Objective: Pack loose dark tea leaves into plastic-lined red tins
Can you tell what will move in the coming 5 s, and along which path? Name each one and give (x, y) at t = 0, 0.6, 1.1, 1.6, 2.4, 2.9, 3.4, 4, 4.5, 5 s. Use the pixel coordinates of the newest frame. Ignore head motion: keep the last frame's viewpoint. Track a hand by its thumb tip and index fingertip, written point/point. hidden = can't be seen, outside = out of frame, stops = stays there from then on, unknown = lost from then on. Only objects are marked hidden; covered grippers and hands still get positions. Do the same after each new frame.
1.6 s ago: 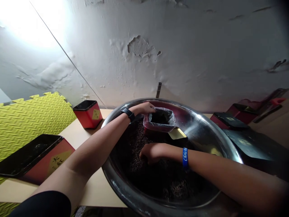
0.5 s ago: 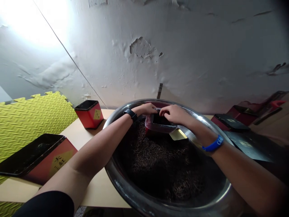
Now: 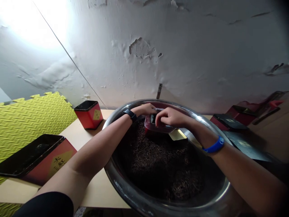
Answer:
clear plastic liner bag: (154, 121) (163, 120) (163, 120) (161, 122) (154, 121) (163, 120) (163, 119) (159, 120) (163, 120) (162, 119)
handful of dark tea leaves: hidden hidden (140, 157) (161, 111) hidden hidden hidden (159, 117) hidden hidden
right hand: (162, 122)/(155, 127) (154, 185)/(133, 163) (144, 165)/(137, 162) (155, 116)/(153, 114) (149, 124)/(149, 127) (159, 184)/(147, 166) unknown

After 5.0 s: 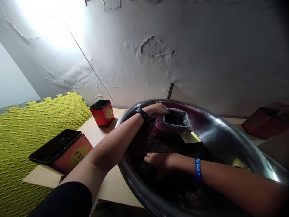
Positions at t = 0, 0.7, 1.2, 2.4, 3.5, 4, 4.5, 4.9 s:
clear plastic liner bag: (175, 120) (175, 119) (171, 122) (175, 119) (172, 122) (174, 119) (174, 119) (173, 114)
handful of dark tea leaves: hidden (159, 136) (172, 117) hidden (176, 112) (165, 141) (154, 174) (168, 125)
right hand: (162, 184)/(146, 163) (159, 144)/(152, 140) (175, 119)/(168, 114) (158, 160)/(144, 152) (172, 115)/(168, 111) (154, 166)/(144, 152) (161, 189)/(147, 180) (168, 134)/(161, 129)

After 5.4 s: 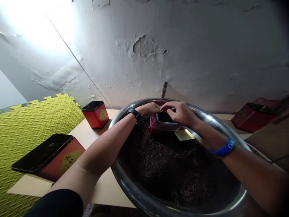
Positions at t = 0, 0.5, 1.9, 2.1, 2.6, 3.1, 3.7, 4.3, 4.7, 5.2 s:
handful of dark tea leaves: hidden hidden (166, 113) (164, 124) (158, 146) (152, 169) (169, 110) hidden hidden hidden
right hand: (166, 113)/(158, 113) (147, 165)/(143, 143) (168, 112)/(159, 112) (152, 132)/(149, 134) (151, 192)/(132, 168) (159, 174)/(148, 173) (164, 118)/(158, 114) (174, 116)/(163, 116) (164, 124)/(157, 128) (168, 192)/(147, 179)

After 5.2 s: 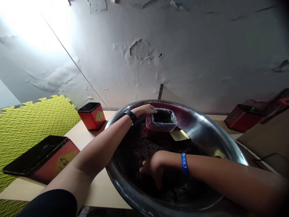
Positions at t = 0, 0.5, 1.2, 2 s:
handful of dark tea leaves: hidden (145, 156) (151, 128) hidden
right hand: (162, 191)/(143, 179) (149, 168)/(139, 165) (152, 132)/(144, 132) (169, 117)/(159, 117)

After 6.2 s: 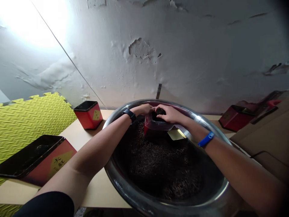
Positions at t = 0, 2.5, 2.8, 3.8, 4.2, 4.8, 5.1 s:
clear plastic liner bag: (160, 122) (159, 121) (160, 119) (163, 109) (165, 111) (165, 110) (162, 112)
left hand: (156, 110)/(154, 114) (156, 110)/(155, 113) (158, 109)/(152, 115) (155, 102)/(155, 102) (155, 111)/(158, 111) (153, 109)/(158, 106) (158, 102)/(159, 102)
right hand: (158, 117)/(154, 111) (157, 112)/(152, 112) (169, 104)/(164, 104) (172, 107)/(175, 108) (171, 115)/(166, 107) (175, 103)/(173, 102) (169, 114)/(168, 112)

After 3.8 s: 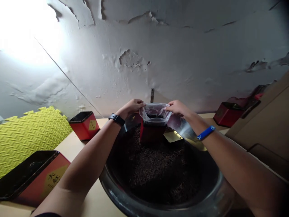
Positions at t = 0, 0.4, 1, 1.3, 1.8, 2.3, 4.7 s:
clear plastic liner bag: (155, 113) (157, 115) (157, 114) (154, 116) (154, 120) (152, 119) hidden
black and gold square tin lid: (173, 136) (173, 136) (173, 136) (173, 136) (173, 136) (173, 136) (150, 116)
left hand: (147, 107)/(147, 107) (147, 116)/(151, 116) (145, 114)/(150, 110) (149, 106)/(151, 106) (154, 119)/(158, 117) (151, 114)/(155, 111) unknown
right hand: (163, 110)/(166, 111) (162, 118)/(157, 111) (166, 106)/(165, 105) (161, 118)/(159, 115) (157, 112)/(154, 110) (156, 121)/(157, 121) (151, 119)/(155, 113)

